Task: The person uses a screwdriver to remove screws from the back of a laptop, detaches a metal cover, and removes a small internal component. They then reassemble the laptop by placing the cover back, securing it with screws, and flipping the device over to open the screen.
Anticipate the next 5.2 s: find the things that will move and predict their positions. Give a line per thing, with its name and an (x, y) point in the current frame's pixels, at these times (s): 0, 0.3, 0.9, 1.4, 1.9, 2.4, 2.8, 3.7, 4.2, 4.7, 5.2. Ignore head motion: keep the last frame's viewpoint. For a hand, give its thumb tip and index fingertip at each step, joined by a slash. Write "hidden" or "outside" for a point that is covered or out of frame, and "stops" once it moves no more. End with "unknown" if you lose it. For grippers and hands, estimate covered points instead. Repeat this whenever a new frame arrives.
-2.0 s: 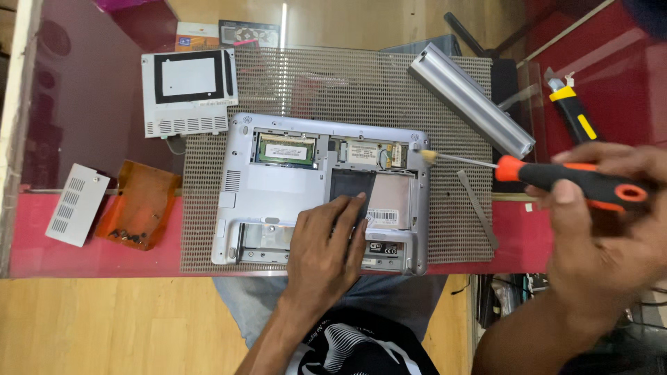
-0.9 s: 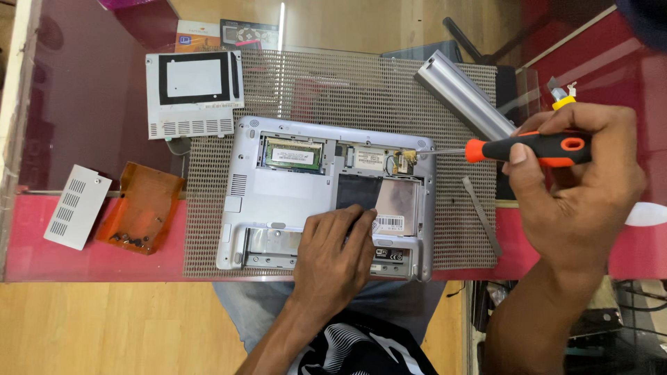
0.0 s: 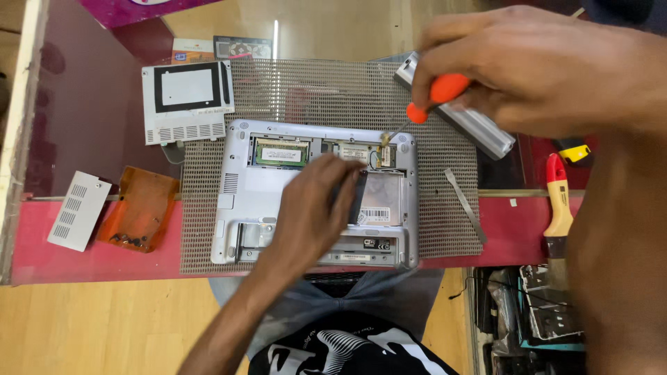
orange and black screwdriver: (429, 101) (409, 110) (411, 98) (411, 95) (418, 104) (418, 98) (419, 105) (419, 105) (419, 104) (420, 100) (424, 100)
left hand: (357, 177)/(367, 165) (406, 125)/(408, 124) (407, 116)/(408, 120) (407, 119)/(406, 111) (416, 128)/(406, 124) (429, 125)/(408, 107) (411, 127)/(415, 120) (417, 129)/(405, 121) (416, 128)/(410, 116) (416, 129)/(396, 128) (420, 134)/(403, 123)
right hand: (458, 98)/(426, 102) (401, 99)/(418, 71) (406, 75)/(419, 71) (401, 94)/(400, 57) (414, 97)/(413, 60) (420, 116)/(416, 77) (481, 91)/(414, 101) (452, 105)/(415, 101) (463, 101)/(412, 106) (446, 111)/(410, 73) (427, 108)/(411, 58)

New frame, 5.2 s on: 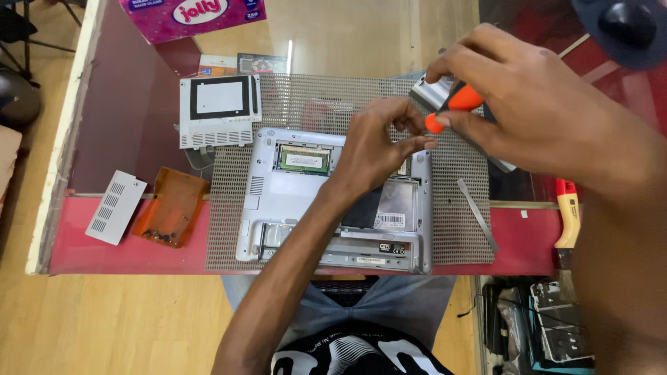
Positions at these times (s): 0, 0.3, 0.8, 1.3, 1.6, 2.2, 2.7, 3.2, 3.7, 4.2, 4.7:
orange and black screwdriver: (444, 112) (446, 111) (452, 108) (517, 87) (523, 96) (463, 117) (459, 118) (458, 122) (432, 147) (436, 143) (437, 131)
left hand: (437, 144)/(422, 134) (436, 143)/(420, 135) (436, 141)/(430, 127) (417, 147)/(420, 144) (414, 132)/(418, 135) (425, 156)/(430, 158) (423, 158)/(426, 160) (420, 158)/(423, 163) (429, 158)/(439, 161) (429, 155)/(441, 148) (433, 156)/(424, 155)
right hand: (446, 120)/(432, 76) (444, 112)/(441, 67) (458, 110)/(448, 66) (521, 80)/(536, 45) (531, 88)/(546, 53) (461, 114)/(468, 92) (457, 116)/(463, 98) (455, 118)/(462, 100) (429, 132)/(463, 125) (462, 147)/(433, 139) (417, 147)/(430, 124)

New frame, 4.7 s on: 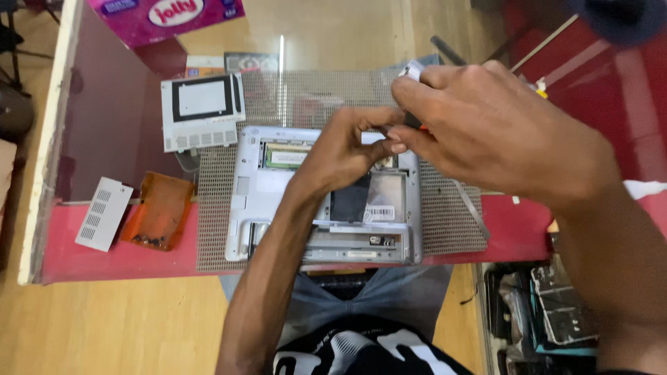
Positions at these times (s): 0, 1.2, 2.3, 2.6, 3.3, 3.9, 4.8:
orange and black screwdriver: (415, 123) (419, 122) (422, 121) (419, 118) (513, 95) (532, 121) (451, 242)
left hand: (412, 148)/(403, 147) (419, 158)/(408, 149) (421, 159)/(407, 155) (418, 158)/(402, 156) (405, 156)/(409, 150) (388, 147)/(376, 148) (388, 165)/(380, 165)
right hand: (396, 140)/(407, 116) (453, 121)/(447, 86) (484, 97)/(463, 95) (506, 93)/(477, 114) (541, 85)/(562, 46) (527, 102)/(538, 87) (412, 195)/(390, 172)

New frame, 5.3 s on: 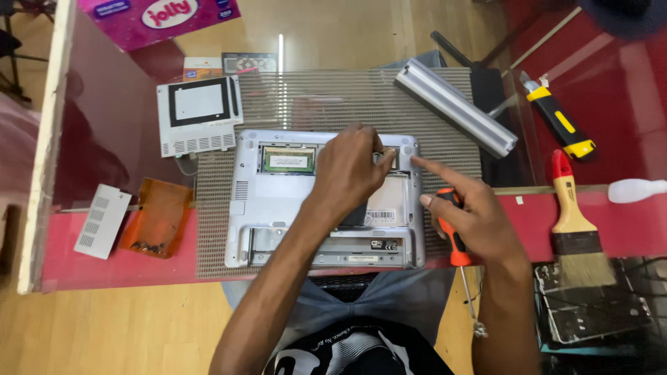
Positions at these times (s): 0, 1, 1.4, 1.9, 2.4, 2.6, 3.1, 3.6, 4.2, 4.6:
orange and black screwdriver: (457, 246) (452, 250) (453, 250) (452, 248) (471, 230) (472, 201) (458, 198) (458, 203) (463, 208) (450, 191)
small wireless card: (386, 158) (387, 156) (405, 132) (212, 115) (212, 123) stops
left hand: (393, 156)/(377, 155) (388, 149)/(380, 151) (403, 130)/(402, 121) (210, 110)/(209, 101) (206, 116)/(201, 111) (204, 106)/(208, 105) (389, 229)/(397, 209) (384, 230)/(386, 212) (374, 232)/(369, 221) (350, 221)/(343, 228)
right hand: (427, 204)/(416, 163) (421, 206)/(410, 162) (422, 205)/(410, 159) (422, 202)/(410, 158) (485, 172)/(471, 179) (531, 165)/(510, 174) (503, 170)/(499, 171) (498, 189)/(509, 177) (498, 185)/(516, 180) (492, 157)/(506, 157)

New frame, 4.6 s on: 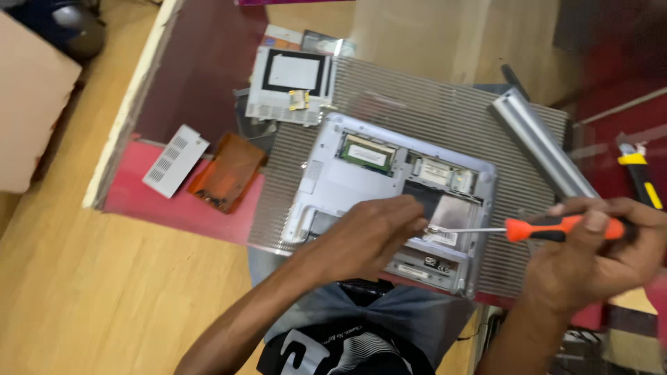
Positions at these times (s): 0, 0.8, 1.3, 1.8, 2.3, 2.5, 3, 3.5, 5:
orange and black screwdriver: (532, 230) (525, 227) (527, 233) (527, 242) (511, 272) (504, 286) (507, 290) (476, 261) (472, 256)
left hand: (420, 231)/(410, 236) (219, 159)/(219, 179) (231, 165)/(246, 162) (287, 185)/(294, 174) (405, 283)/(419, 282) (406, 295)/(428, 298) (427, 306)/(403, 312) (408, 271)/(419, 287) (306, 220)/(322, 220)
right hand: (599, 210)/(606, 214) (592, 206)/(573, 224) (586, 210)/(579, 217) (591, 227)/(599, 229) (565, 246)/(577, 246) (551, 256)/(566, 253) (554, 255)/(551, 269) (533, 231)/(531, 230) (524, 259)/(536, 247)

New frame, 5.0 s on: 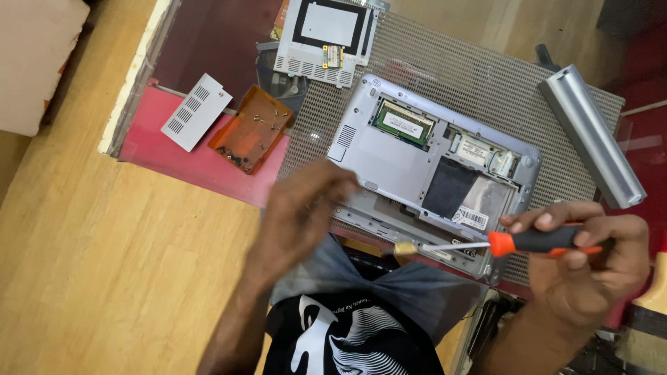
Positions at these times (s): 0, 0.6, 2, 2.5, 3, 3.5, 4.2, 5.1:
orange and black screwdriver: (511, 243) (434, 212) (377, 199) (380, 190) (378, 205) (482, 193) (432, 216) (412, 168)
left hand: (337, 187)/(354, 189) (258, 124)/(253, 123) (357, 205)/(370, 193) (349, 204)/(364, 204) (376, 209)/(355, 212) (340, 211)/(343, 199) (333, 219)/(339, 205) (339, 219)/(330, 233)
right hand: (575, 252)/(586, 240) (468, 217)/(485, 210) (370, 208)/(354, 174) (357, 210)/(372, 154) (363, 224)/(371, 172) (496, 192)/(537, 159) (457, 234)/(485, 246) (447, 170)/(464, 150)

